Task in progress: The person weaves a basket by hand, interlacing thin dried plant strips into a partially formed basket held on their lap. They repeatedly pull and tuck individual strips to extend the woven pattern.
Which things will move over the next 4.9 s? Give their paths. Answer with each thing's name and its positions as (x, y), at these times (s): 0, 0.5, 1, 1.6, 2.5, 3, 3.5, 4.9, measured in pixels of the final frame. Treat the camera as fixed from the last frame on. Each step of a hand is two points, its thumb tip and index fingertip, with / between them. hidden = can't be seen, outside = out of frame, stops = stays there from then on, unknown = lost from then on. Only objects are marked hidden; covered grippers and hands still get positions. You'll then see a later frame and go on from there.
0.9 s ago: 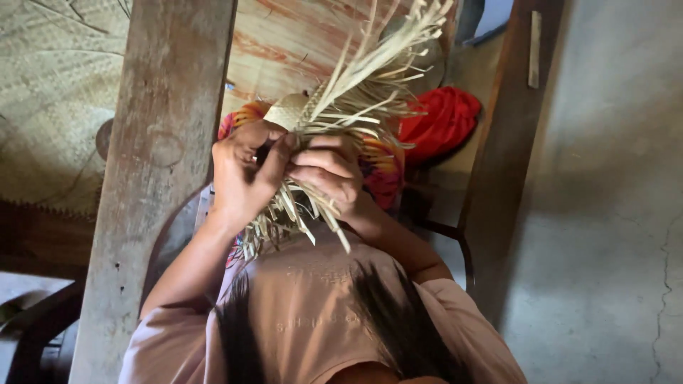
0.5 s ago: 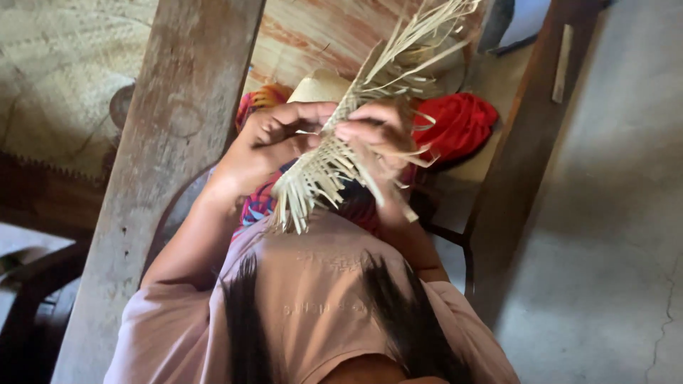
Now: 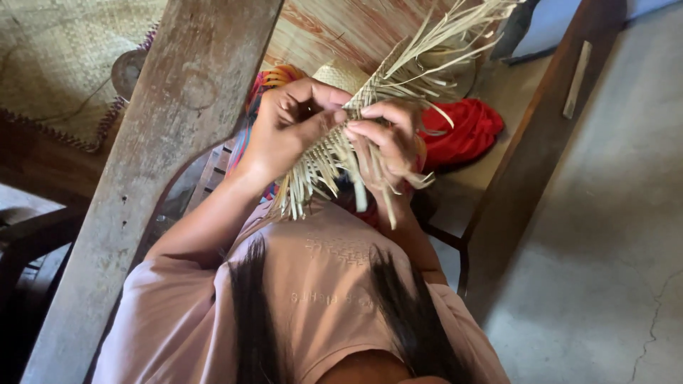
partly woven straw basket: (352, 119) (341, 121) (339, 117) (337, 121) (327, 125) (322, 123) (330, 119) (319, 115)
left hand: (344, 120)/(348, 97) (324, 101)/(335, 73) (331, 115)/(341, 108) (332, 110)/(334, 112) (314, 108)/(322, 103) (312, 140)/(321, 115) (317, 117)/(321, 109) (302, 123)/(306, 119)
right hand: (349, 130)/(352, 125) (343, 122)/(341, 113) (336, 125)/(333, 117) (328, 138)/(332, 129) (313, 139)/(322, 137) (315, 141)/(322, 132) (315, 139)/(320, 136) (347, 134)/(349, 132)

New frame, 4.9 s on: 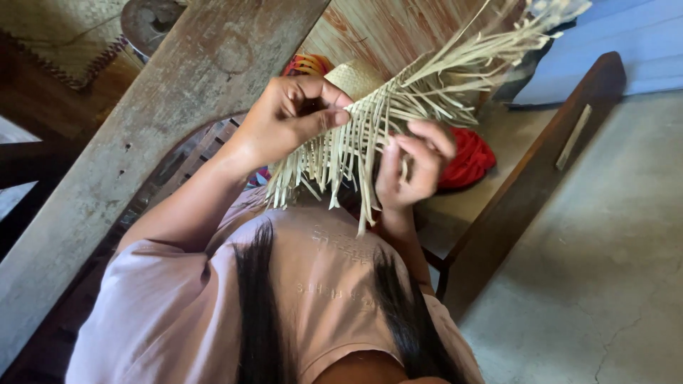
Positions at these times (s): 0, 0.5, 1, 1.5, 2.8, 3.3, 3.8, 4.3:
partly woven straw basket: (368, 112) (360, 116) (354, 128) (351, 119) (345, 127) (337, 124) (348, 64) (341, 49)
left hand: (351, 116)/(353, 113) (334, 124)/(339, 110) (345, 148)/(358, 135) (335, 116)/(317, 130) (348, 142)/(346, 135) (328, 143)/(327, 129) (275, 89)/(281, 44) (257, 72)/(267, 26)
right hand: (388, 137)/(394, 136) (387, 119)/(382, 109) (362, 105)/(363, 106) (553, 200)/(544, 176) (359, 128)/(362, 137) (359, 117)/(357, 115) outside outside

